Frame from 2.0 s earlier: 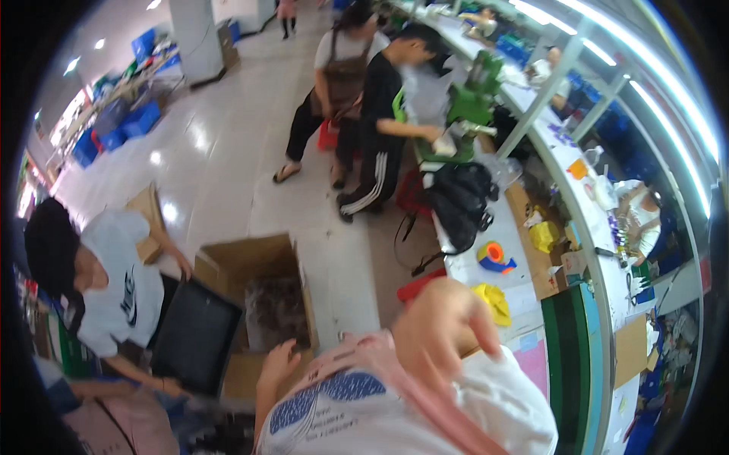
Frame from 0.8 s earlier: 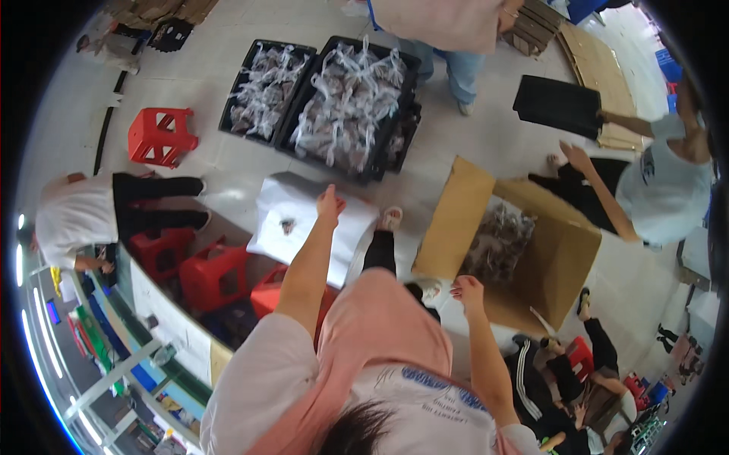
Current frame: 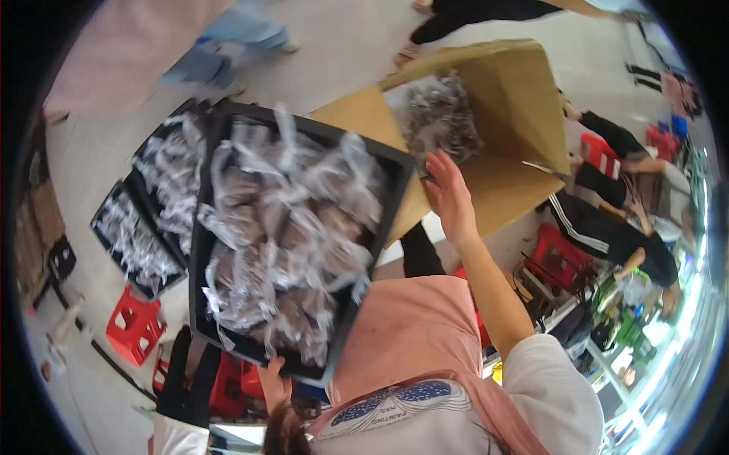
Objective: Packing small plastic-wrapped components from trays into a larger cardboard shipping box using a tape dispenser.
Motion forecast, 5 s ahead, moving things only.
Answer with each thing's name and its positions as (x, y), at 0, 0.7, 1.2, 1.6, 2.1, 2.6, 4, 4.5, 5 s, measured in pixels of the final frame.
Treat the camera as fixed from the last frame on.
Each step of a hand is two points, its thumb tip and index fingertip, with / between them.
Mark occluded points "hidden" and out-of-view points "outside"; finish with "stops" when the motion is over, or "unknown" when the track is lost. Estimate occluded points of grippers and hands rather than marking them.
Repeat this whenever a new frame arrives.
black plastic tray: (294, 241) (507, 183) (560, 214) (398, 251) (336, 300) (339, 285) (316, 245) (307, 155) (322, 53)
white liner sheet: hidden hidden (529, 136) (529, 136) (471, 113) (459, 112) (342, 228) (303, 141) (325, 45)
left hand: (281, 361)/(268, 339) (424, 195)/(441, 204) (449, 256)/(451, 252) (325, 320)/(308, 286) (283, 404)/(271, 401) (296, 353)/(281, 347) (227, 295)/(223, 256) (186, 175)/(170, 155) (237, 262)/(240, 264)
right hand: (455, 174)/(439, 155) (566, 123)/(568, 135) (623, 206)/(621, 197) (511, 155)/(523, 147) (456, 127)/(461, 124) (457, 143)/(463, 145) (416, 251)/(414, 231) (377, 225)/(377, 222) (316, 92)/(325, 85)

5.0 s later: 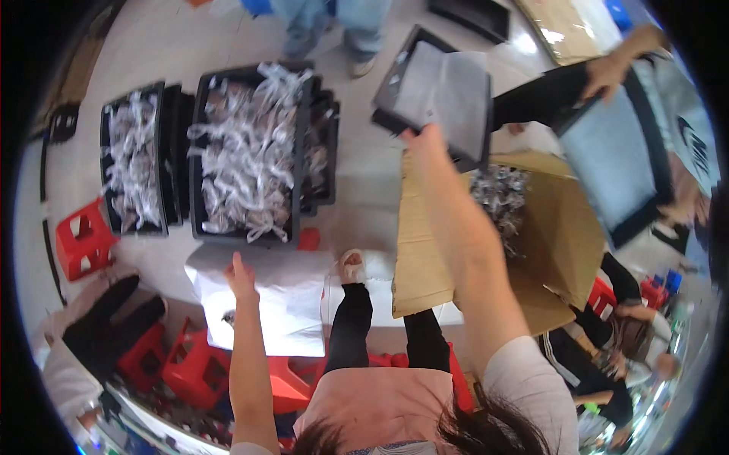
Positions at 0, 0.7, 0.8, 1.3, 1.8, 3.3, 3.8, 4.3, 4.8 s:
black plastic tray: (251, 154) (261, 166) (271, 182) (528, 341) (558, 305) (461, 61) hidden hidden hidden
left hand: (236, 253)/(237, 256) (245, 251)/(245, 250) (246, 283)/(244, 280) (400, 383)/(396, 365) (468, 289)/(486, 301) (425, 82)/(433, 93) (419, 95)/(413, 96) (445, 179)/(433, 171) (445, 175)/(435, 160)
right hand: (412, 130)/(422, 129) (378, 147)/(368, 143) (402, 183)/(394, 172) (578, 377)/(575, 365) (601, 272)/(602, 282) (506, 295)/(500, 294) (484, 238)/(497, 241) (490, 227)/(503, 223) (460, 178)/(459, 173)

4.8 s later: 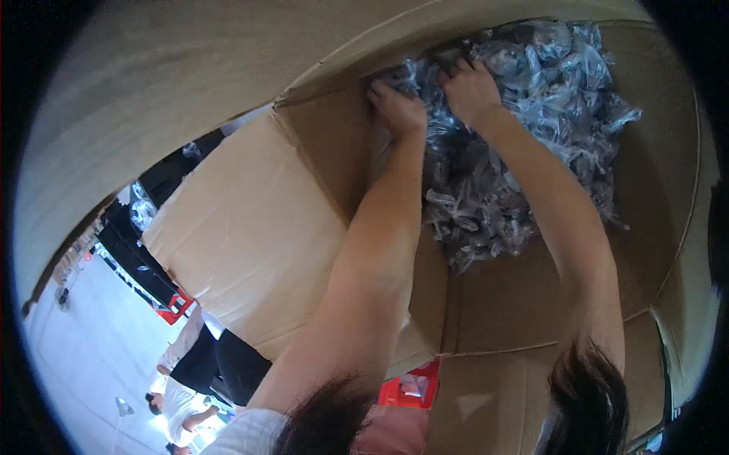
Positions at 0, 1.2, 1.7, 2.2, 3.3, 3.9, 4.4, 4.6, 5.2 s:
small clear bag of brown parts: hidden hidden hidden hidden hidden (467, 252) (467, 252) (467, 252) (466, 233)
left hand: (422, 92)/(390, 78) (442, 71)/(438, 59) (432, 79)/(434, 69) (396, 84)/(406, 71) (437, 69)/(435, 38) (425, 190)/(447, 171) (418, 112)/(426, 87) (419, 94)/(413, 71) (410, 100)/(430, 80)
right hand: (449, 87)/(446, 76) (486, 90)/(484, 85) (476, 88)/(478, 81) (445, 61)/(437, 47) (491, 75)/(502, 64) (466, 193)/(445, 184) (475, 113)/(461, 77) (434, 96)/(444, 56) (464, 248)/(461, 239)

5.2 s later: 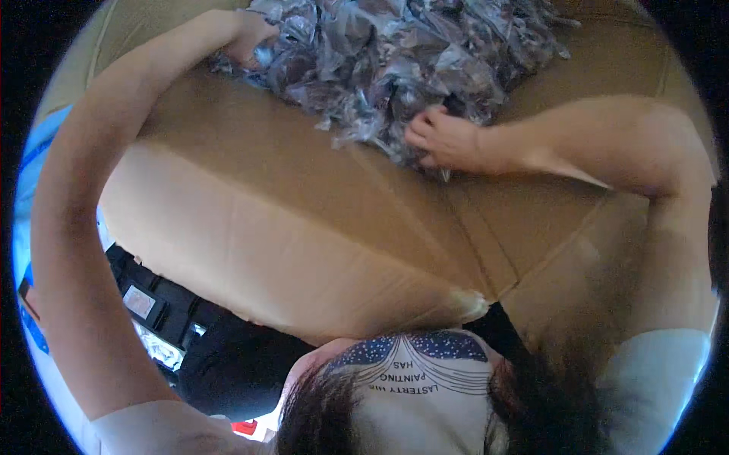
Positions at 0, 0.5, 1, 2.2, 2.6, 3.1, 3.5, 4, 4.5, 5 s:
left hand: (255, 66)/(266, 42) (294, 26)/(294, 20) (305, 59)/(295, 58) (439, 154)/(450, 125) (462, 113)/(466, 105) (457, 121)/(481, 96) (489, 89)/(496, 70) (488, 103)/(489, 86) (497, 99)/(532, 70) (499, 90)/(534, 64)
right hand: (440, 160)/(431, 156) (419, 120)/(433, 146) (425, 167)/(400, 150) (511, 2)/outside (513, 24)/(509, 19) (514, 17)/(511, 9) (531, 71)/(531, 52) (511, 3)/(513, 10) (525, 14)/(529, 19) (524, 41)/(524, 15)

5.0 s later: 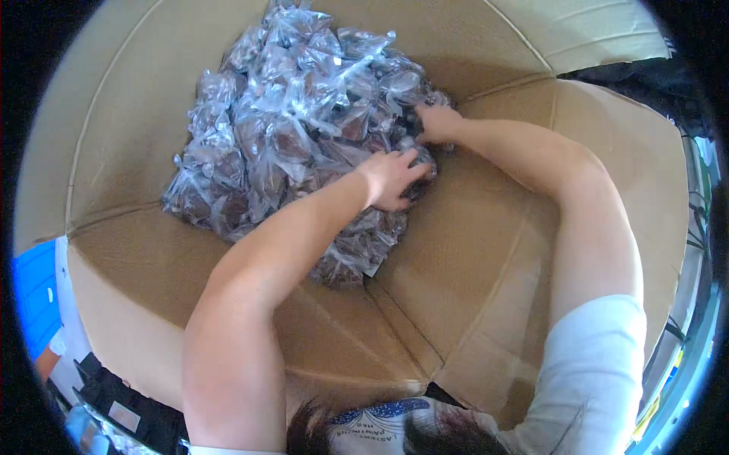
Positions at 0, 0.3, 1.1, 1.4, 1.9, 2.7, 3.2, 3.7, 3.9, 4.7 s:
small clear bag of brown parts: (433, 114) (438, 112) (417, 155) hidden hidden hidden hidden hidden hidden hidden
left hand: (401, 199)/(430, 165) (394, 203)/(420, 171) (408, 218)/(409, 195) (286, 159)/(279, 152) (174, 160)/(177, 155) (197, 158)/(206, 140) (253, 164)/(237, 159) (273, 185)/(280, 155) (277, 208)/(295, 177) (306, 82)/(293, 44)
right hand: (421, 140)/(420, 112) (419, 110)/(433, 114) (425, 143)/(426, 136) (315, 99)/(315, 88) (212, 166)/(199, 154) (259, 199)/(249, 178) (283, 160)/(283, 132) (316, 84)/(329, 67) (298, 115)/(323, 76) (349, 55)/(350, 43)

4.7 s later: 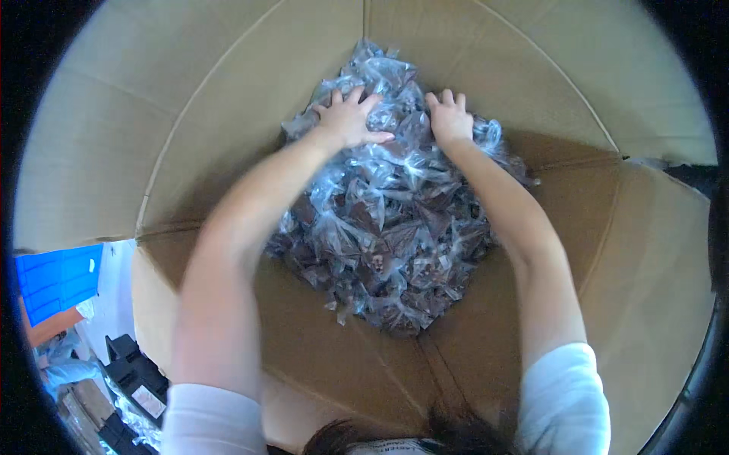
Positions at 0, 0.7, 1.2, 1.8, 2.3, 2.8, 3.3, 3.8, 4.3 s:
left hand: (389, 139)/(378, 97) (330, 124)/(341, 102) (349, 151)/(366, 101) (337, 82)/(325, 81) (388, 99)/(371, 94) (409, 101)/(380, 87) (379, 82)/(371, 70) (329, 117)/(329, 115) (327, 120)/(328, 124)
right hand: (431, 115)/(431, 102) (336, 103)/(344, 70) (372, 98)/(393, 71) (361, 74)/(366, 48) (387, 77)/(374, 60) (372, 88)/(382, 79) (392, 94)/(387, 92) (344, 88)/(342, 68) (307, 152)/(325, 114)

